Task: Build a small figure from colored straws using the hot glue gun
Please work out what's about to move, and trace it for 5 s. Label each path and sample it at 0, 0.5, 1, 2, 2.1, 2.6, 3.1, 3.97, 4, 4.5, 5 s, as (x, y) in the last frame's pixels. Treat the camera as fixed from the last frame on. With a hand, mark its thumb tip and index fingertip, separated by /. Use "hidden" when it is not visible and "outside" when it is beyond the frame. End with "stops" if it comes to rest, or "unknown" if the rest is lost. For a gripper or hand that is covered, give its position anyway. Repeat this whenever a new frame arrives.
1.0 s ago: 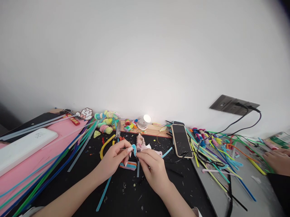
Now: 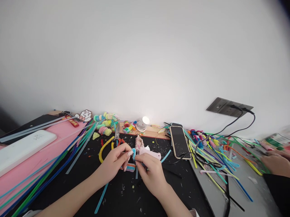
light blue pipe cleaner: (134, 153) (134, 153) (134, 151) (135, 153) (135, 153) (136, 154) (137, 158) (137, 130) (137, 130) (137, 131) (138, 132)
pink hot glue gun: (140, 146) (140, 146) (140, 146) (140, 146) (140, 146) (140, 146) (140, 146) (145, 148) (147, 148) stops
left hand: (133, 151)/(130, 159) (132, 152)/(128, 160) (130, 151)/(132, 156) (131, 154)/(132, 152) (132, 154)/(132, 153) (132, 156)/(132, 156) (134, 161)/(132, 163) (124, 143)/(123, 141) stops
right hand: (138, 161)/(133, 162) (137, 161)/(132, 163) (141, 156)/(136, 156) (143, 154)/(137, 154) (143, 154)/(138, 154) (144, 154)/(138, 155) (146, 154)/(138, 154) (148, 155)/(147, 149) (148, 154)/(147, 149) (144, 155)/(140, 147) (143, 156)/(139, 148)

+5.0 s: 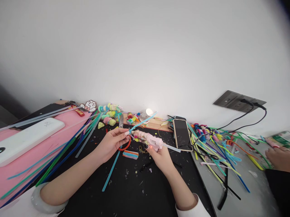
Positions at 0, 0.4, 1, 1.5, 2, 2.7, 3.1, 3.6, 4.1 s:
light blue pipe cleaner: (141, 123) (141, 123) (140, 119) (147, 133) (140, 139) (140, 140) (137, 139) (137, 141) (139, 139)
pink hot glue gun: (151, 140) (151, 140) (148, 140) (144, 138) stops
left hand: (129, 133)/(127, 131) (129, 133)/(128, 130) (127, 130)/(125, 129) (134, 140)/(133, 140) (135, 139)/(134, 138) (136, 138)/(133, 136) (135, 136)/(131, 133) (135, 137)/(131, 134) (136, 140)/(135, 135)
right hand: (146, 145)/(143, 138) (146, 146)/(142, 137) (152, 147)/(149, 138) (154, 142)/(151, 131) (149, 143)/(142, 138) (150, 144)/(142, 141) (146, 146)/(140, 144) (143, 147)/(137, 146) (150, 142)/(143, 143)

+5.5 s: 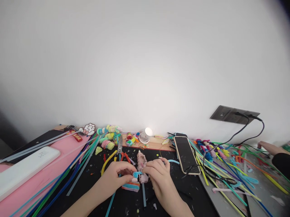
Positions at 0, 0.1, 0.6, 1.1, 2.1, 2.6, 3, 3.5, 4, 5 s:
light blue pipe cleaner: (138, 174) (137, 174) (137, 176) (137, 176) (137, 174) (139, 172) (138, 172) (139, 167) stops
left hand: (133, 179)/(136, 177) (133, 179)/(136, 178) (133, 179)/(136, 179) (133, 177)/(134, 180) (133, 173)/(132, 178) (132, 173)/(131, 176) (132, 171)/(131, 174) (131, 169)/(133, 164) (127, 158)/(123, 171) (126, 156)/(123, 172)

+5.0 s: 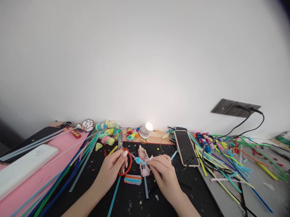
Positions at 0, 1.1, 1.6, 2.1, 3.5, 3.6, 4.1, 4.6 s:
light blue pipe cleaner: (140, 161) (141, 161) (142, 160) (142, 160) (140, 166) (140, 166) (148, 164) (143, 138)
left hand: (127, 152)/(125, 167) (116, 143)/(116, 150) (130, 155)/(130, 159) (125, 150)/(128, 144) (137, 168)/(137, 166) (138, 168)/(137, 168) (138, 171)/(137, 172) (131, 154)/(128, 155)
right hand: (152, 164)/(146, 165) (153, 163)/(146, 164) (153, 163)/(147, 164) (153, 163)/(147, 164) (151, 166)/(144, 168) (151, 166)/(144, 168) (154, 164)/(148, 160) (158, 171)/(150, 158)

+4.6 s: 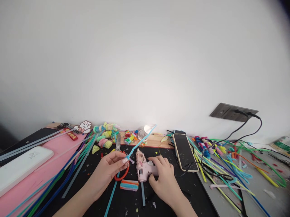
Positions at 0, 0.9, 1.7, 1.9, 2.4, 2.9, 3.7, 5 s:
light blue pipe cleaner: (141, 141) (140, 142) (140, 141) (140, 141) (137, 138) (147, 155) (136, 164) (143, 160)
pink hot glue gun: (143, 166) (150, 167) (150, 167) (150, 168) (145, 164) (140, 164) stops
left hand: (128, 158)/(125, 159) (128, 159)/(126, 159) (127, 158)/(126, 158) (127, 158)/(125, 159) (125, 157)/(123, 155) (132, 168)/(131, 169) (131, 163)/(130, 161) (132, 165)/(134, 160)
right hand: (155, 175)/(148, 162) (147, 172)/(148, 176) (147, 173)/(148, 179) (146, 174)/(148, 179) (153, 171)/(146, 163) (157, 165)/(153, 151) (149, 172)/(138, 168) (155, 164)/(147, 164)

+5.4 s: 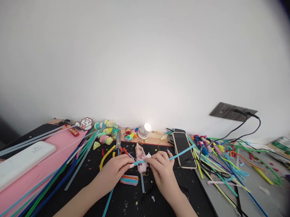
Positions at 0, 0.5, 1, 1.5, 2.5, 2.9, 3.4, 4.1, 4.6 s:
light blue pipe cleaner: (141, 162) (141, 162) (140, 161) (138, 162) (137, 166) (145, 157) (141, 166) (148, 152) (158, 155)
left hand: (133, 163)/(138, 167) (132, 163)/(135, 170) (132, 162)/(131, 171) (132, 159)/(131, 169) (134, 162)/(133, 173) (135, 162)/(139, 157) (134, 167)/(138, 164) (132, 162)/(132, 155) (135, 171)/(137, 168)
right hand: (152, 161)/(144, 162) (152, 162)/(144, 163) (151, 164)/(142, 164) (148, 168)/(139, 168) (144, 172)/(133, 172) (154, 165)/(148, 165) (151, 170)/(145, 170) (156, 160)/(155, 158) (150, 160)/(152, 170)

